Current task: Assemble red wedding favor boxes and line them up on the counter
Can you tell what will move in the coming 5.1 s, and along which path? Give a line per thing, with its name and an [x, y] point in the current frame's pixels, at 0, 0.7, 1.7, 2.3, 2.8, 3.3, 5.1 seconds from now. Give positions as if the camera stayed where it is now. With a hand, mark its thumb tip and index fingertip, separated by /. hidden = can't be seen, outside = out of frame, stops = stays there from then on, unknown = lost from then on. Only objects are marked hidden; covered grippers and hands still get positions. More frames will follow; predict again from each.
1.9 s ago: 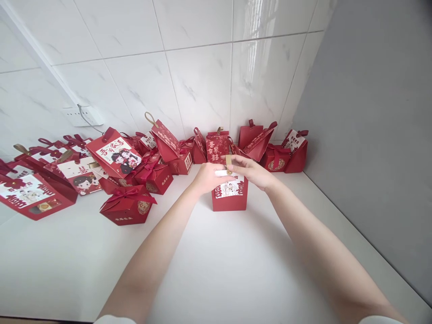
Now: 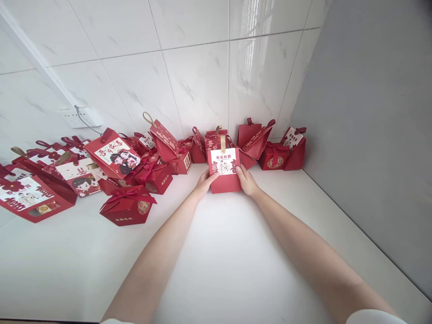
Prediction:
red favor box with white card and gold ribbon loop: [225, 170] [225, 167] [223, 169] [221, 169] [217, 168] [213, 165] [218, 163]
left hand: [219, 172]/[220, 165] [214, 171]/[215, 169] [212, 171]/[206, 157] [216, 175]/[215, 160] unknown
right hand: [237, 167]/[232, 165] [238, 168]/[231, 165] [232, 174]/[238, 177] [228, 171]/[236, 179] [224, 176]/[232, 183] [220, 182]/[218, 176] [228, 168]/[230, 159]

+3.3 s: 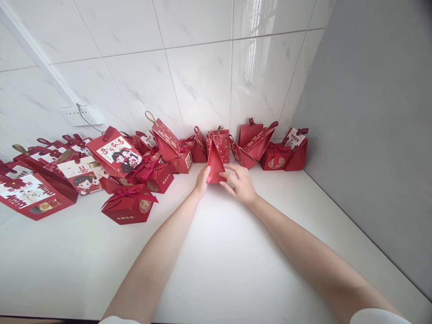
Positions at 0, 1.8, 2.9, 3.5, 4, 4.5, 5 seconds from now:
red favor box with white card and gold ribbon loop: [215, 165] [220, 163] [221, 171] [222, 172] [223, 169] [222, 165] [220, 170]
right hand: [222, 182]/[220, 176] [230, 168]/[232, 159] [235, 179]/[236, 178] [235, 187]/[232, 182] [234, 181]/[232, 180] [236, 172]/[232, 179] [231, 185]/[231, 181]

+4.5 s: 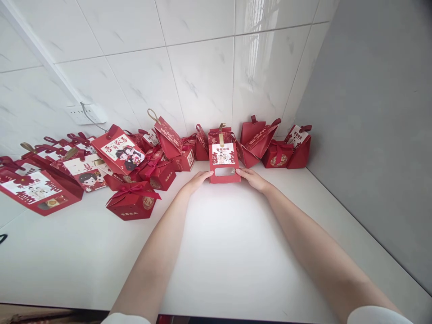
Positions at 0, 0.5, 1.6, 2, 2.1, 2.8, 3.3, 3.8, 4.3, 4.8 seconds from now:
red favor box with white card and gold ribbon loop: [224, 163] [222, 168] [223, 183] [223, 184] [223, 183] [224, 183] [223, 183] [219, 170] [222, 174] [220, 175]
left hand: [213, 172]/[219, 175] [210, 168]/[215, 171] [220, 189]/[217, 172] [219, 187]/[218, 174] [218, 186]/[218, 174] [220, 192]/[219, 173] [214, 182]/[217, 174] [208, 177]/[212, 168] [215, 189]/[217, 179] [212, 190]/[214, 182]
right hand: [237, 170]/[234, 177] [233, 183]/[233, 178] [229, 186]/[227, 172] [230, 185]/[226, 174] [231, 183]/[226, 176] [229, 188]/[226, 177] [229, 186]/[225, 178] [228, 189]/[223, 190] [235, 185]/[238, 182] [236, 188]/[235, 184]

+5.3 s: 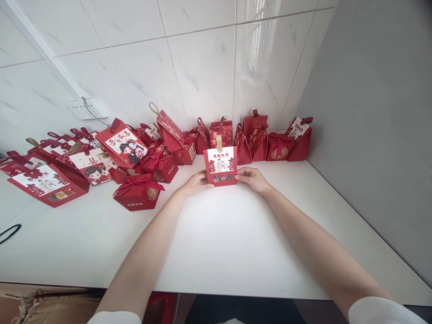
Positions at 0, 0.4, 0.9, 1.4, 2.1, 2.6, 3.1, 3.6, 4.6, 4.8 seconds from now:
red favor box with white card and gold ribbon loop: [221, 167] [221, 167] [223, 175] [225, 185] [224, 186] [225, 186] [229, 184] [230, 185] stops
left hand: [214, 185]/[217, 176] [214, 186]/[217, 177] [212, 194]/[216, 182] [223, 165]/[226, 164] [225, 163]/[209, 174] [224, 163]/[212, 174] [229, 166]/[228, 168] [229, 167]/[226, 173] [231, 170]/[228, 173] [230, 171]/[227, 174]
right hand: [236, 177]/[236, 175] [236, 182]/[238, 179] [234, 173]/[243, 156] [231, 167]/[231, 167] [231, 174]/[223, 170] [230, 173]/[226, 171] [238, 168]/[232, 166] [233, 167]/[235, 163] [236, 168]/[241, 172] [236, 169]/[241, 173]

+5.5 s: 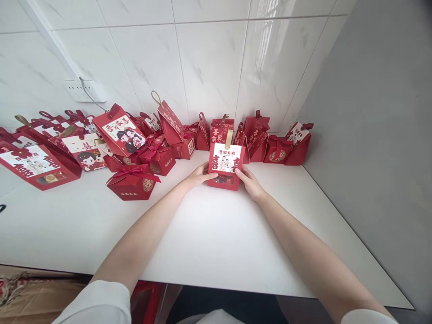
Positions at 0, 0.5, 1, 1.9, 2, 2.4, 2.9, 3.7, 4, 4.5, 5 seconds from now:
left hand: [219, 174]/[220, 160] [215, 172]/[220, 165] [212, 167]/[219, 165] [213, 168]/[219, 165] [214, 169]/[219, 166] [210, 166]/[213, 160] [221, 186]/[216, 159] [225, 182]/[218, 188] [221, 173]/[217, 173] [218, 171]/[213, 157] [216, 168]/[220, 163]
right hand: [237, 170]/[232, 164] [239, 167]/[233, 159] [237, 171]/[233, 160] [236, 176]/[231, 163] [237, 177]/[232, 162] [229, 182]/[230, 170] [228, 182]/[234, 189] [224, 189]/[223, 190] [235, 173]/[236, 168] [235, 172]/[235, 174] [238, 171]/[235, 166]

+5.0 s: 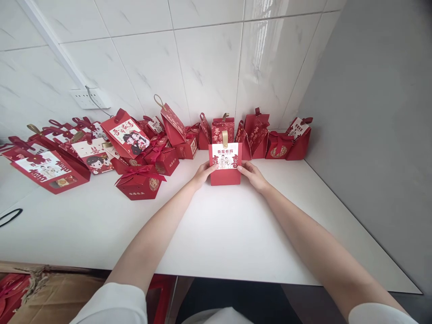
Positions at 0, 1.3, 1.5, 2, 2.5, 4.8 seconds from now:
right hand: [240, 166]/[237, 162] [240, 165]/[235, 164] [240, 165]/[235, 164] [240, 165]/[235, 164] [240, 166]/[235, 164] [235, 183]/[234, 172]

